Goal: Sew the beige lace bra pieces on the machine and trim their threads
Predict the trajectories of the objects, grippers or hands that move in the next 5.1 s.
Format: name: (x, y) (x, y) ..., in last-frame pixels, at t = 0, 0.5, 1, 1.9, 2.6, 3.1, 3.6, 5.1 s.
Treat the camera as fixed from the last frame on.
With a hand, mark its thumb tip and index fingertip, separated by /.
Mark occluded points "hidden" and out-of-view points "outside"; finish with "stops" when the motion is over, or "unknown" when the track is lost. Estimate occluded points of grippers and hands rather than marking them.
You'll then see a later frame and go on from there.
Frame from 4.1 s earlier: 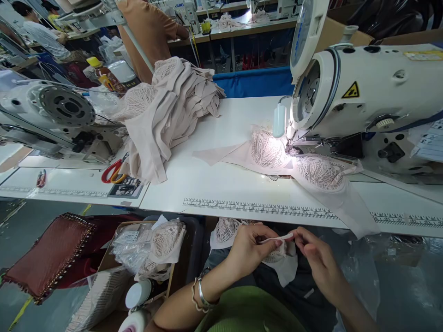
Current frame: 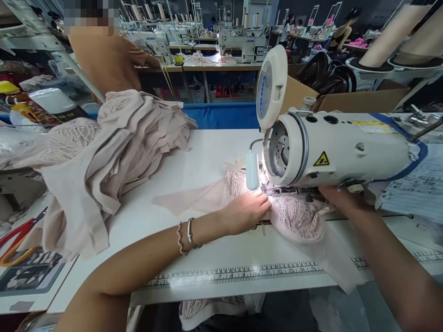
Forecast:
beige lace bra: (271, 208) (266, 206) (267, 207) (266, 208) (263, 207) (262, 211) (263, 210) (263, 207)
left hand: (263, 208)/(260, 214) (261, 213)/(255, 219) (253, 217)/(254, 219) (252, 210)/(257, 208) (242, 201)/(252, 205) (246, 199)/(254, 204) (251, 200)/(254, 204) (245, 196)/(254, 203)

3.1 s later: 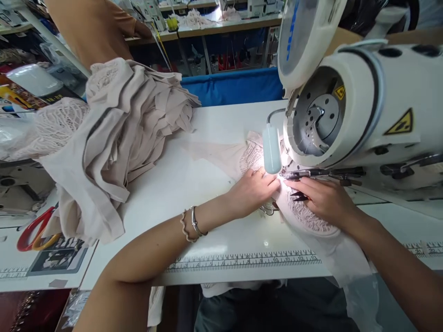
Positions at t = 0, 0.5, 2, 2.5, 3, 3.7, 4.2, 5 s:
beige lace bra: (280, 196) (281, 195) (280, 191) (279, 191) (283, 196) (277, 198) (273, 198) (264, 192)
left hand: (261, 183)/(269, 188) (267, 184)/(270, 188) (259, 179)/(269, 187) (266, 182)/(269, 188) (279, 203)/(281, 185) (263, 184)/(275, 180) (277, 195)/(279, 193) (276, 188)/(273, 190)
right hand: (309, 189)/(285, 182) (305, 188)/(286, 182) (311, 190)/(286, 182) (300, 190)/(297, 192) (312, 192)/(286, 184) (308, 189)/(284, 183) (306, 193)/(281, 185) (312, 192)/(283, 189)

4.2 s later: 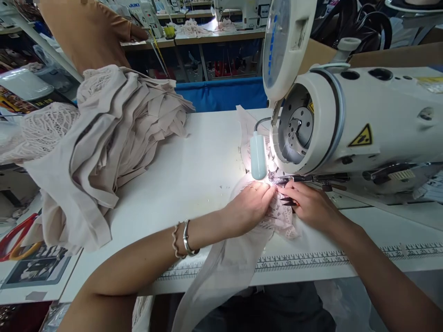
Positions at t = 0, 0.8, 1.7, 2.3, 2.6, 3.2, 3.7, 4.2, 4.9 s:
beige lace bra: (263, 203) (253, 197) (256, 195) (255, 192) (253, 187) (251, 181) (248, 177) (244, 175) (239, 172)
small dark thread snips: (289, 202) (293, 208) (296, 205) (299, 208) (299, 213) stops
left hand: (267, 199)/(270, 198) (265, 193)/(263, 195) (270, 211)/(281, 206) (270, 201)/(272, 207) (264, 195)/(260, 205) (270, 198)/(262, 196) (266, 194)/(263, 195) (265, 198)/(259, 190) (263, 201)/(272, 197)
right hand: (295, 197)/(271, 189) (300, 197)/(273, 194) (292, 196)/(272, 191) (302, 198)/(276, 193) (290, 198)/(276, 200) (292, 197)/(272, 192) stops

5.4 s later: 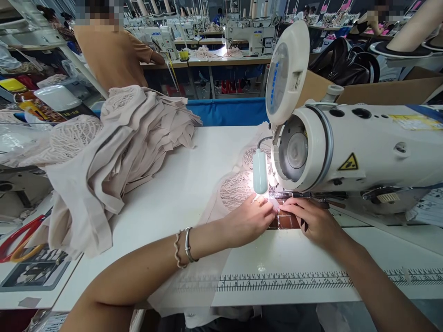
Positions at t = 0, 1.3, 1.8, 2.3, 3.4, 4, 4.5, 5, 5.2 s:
beige lace bra: (239, 184) (240, 165) stops
beige lace bra: (93, 144) (83, 145) (141, 206) (240, 307) (242, 268) (234, 278) (241, 271) (255, 261) (290, 270)
small dark thread snips: (304, 226) (298, 237) (293, 245) outside (252, 252) (244, 285) (259, 268) (268, 259) (310, 268)
left hand: (265, 217)/(272, 213) (153, 145)/(128, 124) unknown
right hand: (307, 217)/(279, 207) (300, 235)/(284, 230) (299, 238)/(283, 233) outside (240, 252)/(251, 267) (230, 285)/(253, 303) (250, 267)/(271, 289) (270, 261)/(269, 268) (304, 269)/(316, 281)

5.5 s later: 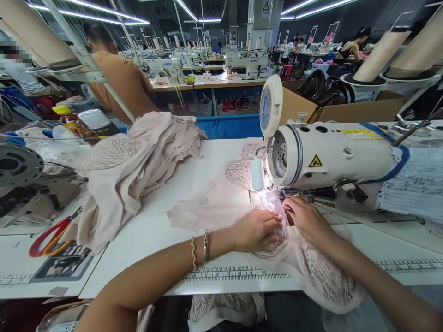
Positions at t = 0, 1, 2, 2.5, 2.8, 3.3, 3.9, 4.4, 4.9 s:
beige lace bra: (289, 244) (283, 244) (285, 244) (280, 237) (275, 231) (276, 230) (273, 226) (274, 222) (273, 220)
small dark thread snips: (289, 214) (277, 214) (279, 213) (275, 211) (287, 220) (293, 225) (287, 219) (288, 216) (290, 215)
left hand: (281, 236)/(284, 227) (275, 228)/(271, 211) (274, 225)/(270, 209) (261, 213)/(266, 216) (271, 227)/(263, 216) (272, 227)/(267, 224) (274, 226)/(266, 218) (274, 230)/(267, 209) (273, 228)/(269, 210)
right hand: (287, 208)/(287, 215) (280, 210)/(271, 204) (282, 211)/(275, 206) (279, 207)/(269, 204) (285, 215)/(282, 218) (295, 222)/(279, 209) (291, 215)/(272, 203) (292, 211)/(271, 204) (289, 207)/(274, 205)

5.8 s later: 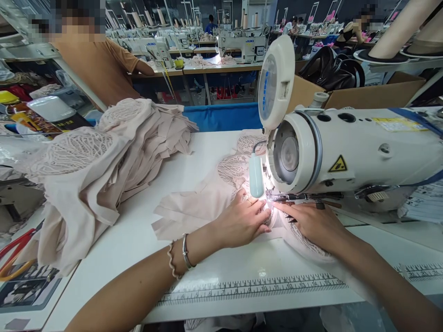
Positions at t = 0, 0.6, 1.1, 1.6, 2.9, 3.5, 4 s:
beige lace bra: (235, 167) (235, 167) (243, 156) (198, 145) outside outside outside
small dark thread snips: (291, 219) (295, 223) (312, 212) hidden hidden hidden outside
left hand: (272, 228)/(267, 213) (271, 223)/(265, 214) (240, 174)/(239, 169) (158, 126)/(178, 121) unknown
right hand: (302, 215)/(272, 204) (306, 214)/(276, 207) (302, 206)/(302, 200) (244, 275)/(244, 289) (223, 308)/(231, 323) outside outside

